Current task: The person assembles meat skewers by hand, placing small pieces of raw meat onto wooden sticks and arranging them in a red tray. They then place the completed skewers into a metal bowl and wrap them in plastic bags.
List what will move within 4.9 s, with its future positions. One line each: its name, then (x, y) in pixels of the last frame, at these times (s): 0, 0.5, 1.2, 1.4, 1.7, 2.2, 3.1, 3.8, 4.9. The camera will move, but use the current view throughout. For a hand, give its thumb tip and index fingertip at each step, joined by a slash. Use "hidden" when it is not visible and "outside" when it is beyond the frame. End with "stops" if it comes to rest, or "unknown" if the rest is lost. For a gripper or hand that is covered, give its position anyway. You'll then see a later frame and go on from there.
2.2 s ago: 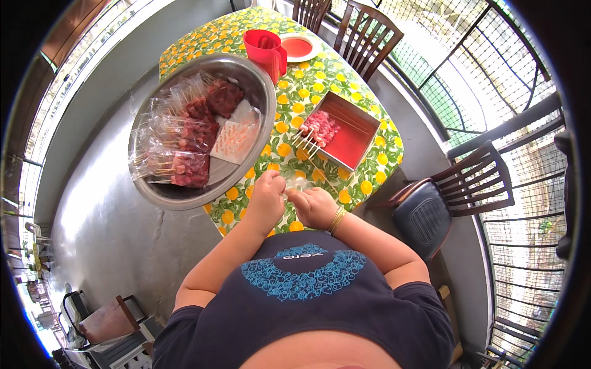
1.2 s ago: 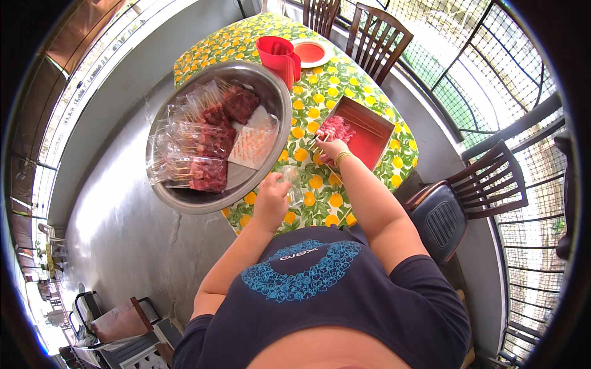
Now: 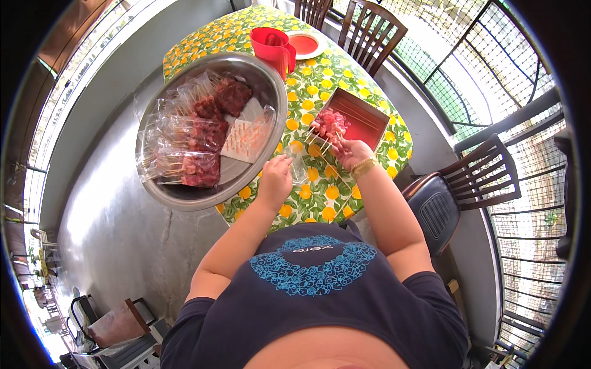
clear plastic bag: (295, 164) (304, 159) (293, 180) (295, 179) (297, 179) (296, 180) (296, 180) (293, 179) (289, 185)
bunch of raw meat skewers: (333, 135) (322, 174) (291, 178) (292, 176) (296, 175) (296, 175) (295, 176) (297, 174) hidden
bunch of raw meat skewers: hidden (334, 129) (334, 129) (334, 129) (334, 129) (334, 129) (328, 126) (325, 199) (289, 185)
left hand: (288, 171)/(291, 159) (294, 169)/(297, 152) (298, 212)/(302, 206) (300, 213)/(304, 208) (303, 210)/(307, 206) (304, 209)/(308, 205) (301, 211)/(307, 205) (301, 203)/(304, 188) (302, 215)/(306, 207)
right hand: (342, 141)/(339, 138) (344, 203)/(342, 202) (315, 195)/(318, 195) (318, 193)/(322, 195) (321, 193)/(326, 190) (326, 165)/(323, 168) (327, 148)/(325, 145) (349, 220)/(346, 222) (306, 132)/(306, 139)

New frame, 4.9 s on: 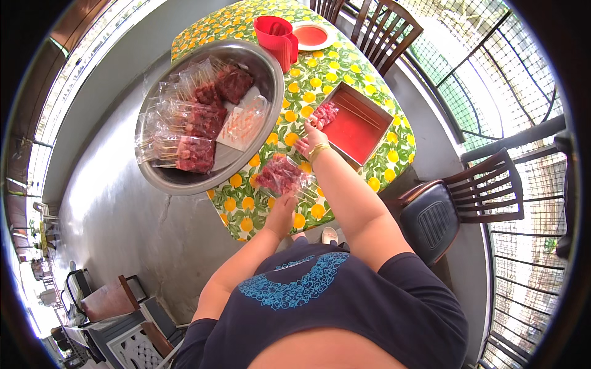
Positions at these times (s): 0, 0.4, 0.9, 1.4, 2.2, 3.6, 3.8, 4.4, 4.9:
bunch of raw meat skewers: (324, 116) (325, 116) (324, 118) (326, 114) (327, 163) (285, 180) (284, 181) (284, 177) (288, 175)
single raw meat skewer: hidden hidden hidden hidden (323, 119) (323, 119) (323, 119) (330, 141) (314, 195)
left hand: (292, 209)/(296, 201) (292, 211)/(297, 203) (293, 208)/(300, 197) (292, 203)/(298, 192) (287, 193)/(285, 191) (294, 209)/(294, 206) (296, 207)/(295, 197) (294, 199)/(296, 193) (295, 193)/(293, 191)
right hand: (305, 125)/(305, 132) (303, 127)/(310, 123) (307, 129)/(308, 127) (316, 131)/(315, 128) (346, 191)/(343, 191) (309, 202)/(311, 205) (311, 142)/(310, 145) (338, 172)/(340, 173) (340, 215)/(339, 213)

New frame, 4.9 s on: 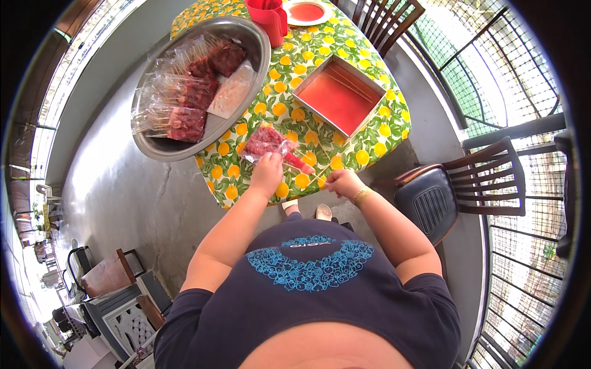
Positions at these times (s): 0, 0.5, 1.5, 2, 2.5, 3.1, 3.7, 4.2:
clear plastic bag: (268, 145) (269, 149) (263, 159) (248, 158) (250, 153) (249, 149) (234, 117) (229, 141)
single raw meat skewer: (297, 163) (265, 149) hidden hidden hidden hidden hidden hidden
left hand: (280, 163)/(279, 160) (279, 173)/(276, 166) (248, 158)/(241, 154) (231, 157)/(225, 153) (224, 160)/(227, 154) (238, 187)/(234, 140) (236, 126)/(240, 106) (221, 145)/(227, 129)
right hand: (326, 187)/(326, 185) (303, 154)/(307, 152) (279, 139)/(281, 137) (275, 142)/(274, 139) (285, 142)/(279, 143) (283, 143)/(277, 140) (255, 124)/(258, 82) (243, 131)/(245, 127)

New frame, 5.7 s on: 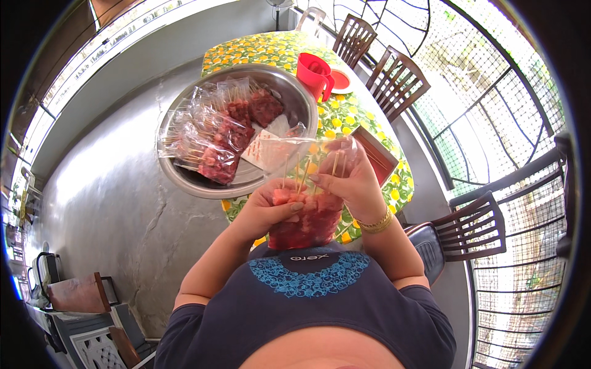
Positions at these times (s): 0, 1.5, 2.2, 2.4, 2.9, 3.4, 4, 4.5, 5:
clear plastic bag: (307, 196) (219, 153) (200, 158) (201, 162) (205, 159) (207, 152) (211, 156) stops
bundle of bare wooden sticks: hidden hidden hidden hidden hidden hidden (346, 210) (339, 211) (320, 207)
left hand: (300, 208)/(305, 190) (200, 152)/(206, 144) (183, 165)/(179, 163) (183, 164)/(178, 163) (184, 157)/(183, 156) (177, 156)/(176, 149) (287, 180)/(290, 176) (333, 197)/(323, 194) (321, 205)/(315, 205)
right hand: (315, 176)/(327, 142) (227, 127)/(224, 125) (232, 181)/(222, 173) (232, 184)/(222, 173) (236, 194)/(231, 190) (242, 182)/(235, 180) (360, 226)/(362, 227) (361, 217)/(364, 220) (369, 201)/(369, 203)

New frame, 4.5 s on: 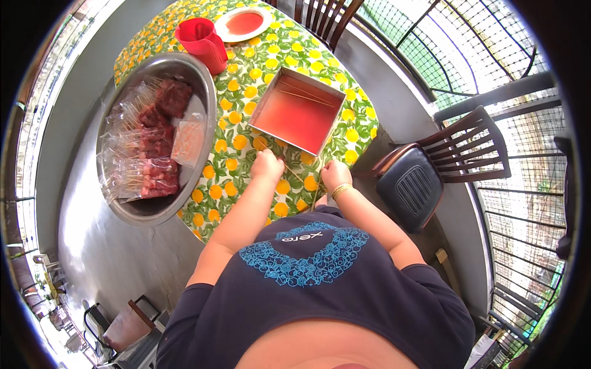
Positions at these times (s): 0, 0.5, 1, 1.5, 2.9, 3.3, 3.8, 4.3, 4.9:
white plate: (244, 23) (244, 23) (244, 23) (244, 23) (246, 24) (254, 24) (279, 29) (284, 33) (263, 35)
bundle of bare wooden sticks: (292, 172) (268, 177) (315, 161) (315, 159) (245, 174) (254, 168) (244, 143) (243, 150) (244, 155)
left hand: (280, 159)/(270, 158) (268, 174)/(263, 175) (307, 177)/(307, 171) (295, 177)/(296, 172) (252, 185)/(254, 179) (254, 176)/(259, 171) (256, 156)/(256, 149) (258, 162)/(257, 153) (259, 167)/(258, 158)
right hand: (322, 169)/(326, 170) (326, 148)/(327, 149) (318, 126)/(314, 128) (333, 138)/(333, 136) (260, 37)/(257, 41) (274, 36)/(272, 37) (319, 46)/(318, 44) (330, 52)/(332, 49) (320, 44)/(321, 42)

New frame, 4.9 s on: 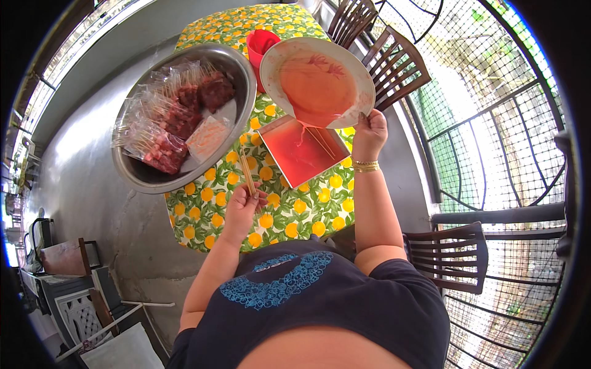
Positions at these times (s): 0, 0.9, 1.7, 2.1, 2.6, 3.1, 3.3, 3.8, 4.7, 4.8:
white plate: (318, 83) (318, 70) (331, 129) (304, 117) (279, 122) (239, 171) (238, 176) (275, 170) (307, 150) (306, 151)
bundle of bare wooden sticks: (248, 177) (248, 176) (246, 179) (262, 159) (239, 149) (186, 196) (184, 199) (228, 180) (245, 178) (248, 171)
few thin wooden sticks: (320, 141) (320, 141) (320, 141) (320, 141) (320, 141) (320, 141) (313, 131) (321, 123) (304, 147) (303, 148)
left hand: (255, 194)/(258, 186) (256, 194)/(258, 186) (257, 191)/(258, 184) (280, 157)/(271, 159) (263, 159)/(255, 144) (207, 212)/(202, 193) (211, 217)/(204, 198) (247, 199)/(243, 185) (250, 170)/(250, 166) (256, 169)/(256, 164)
right hand: (361, 113)/(363, 111) (365, 105)/(368, 103) (341, 153)/(336, 147) (322, 151)/(324, 148) (291, 163)/(290, 154) (325, 148)/(325, 148) (323, 151)/(324, 151) (324, 143)/(326, 146) (348, 155)/(341, 147) (347, 156)/(340, 149)

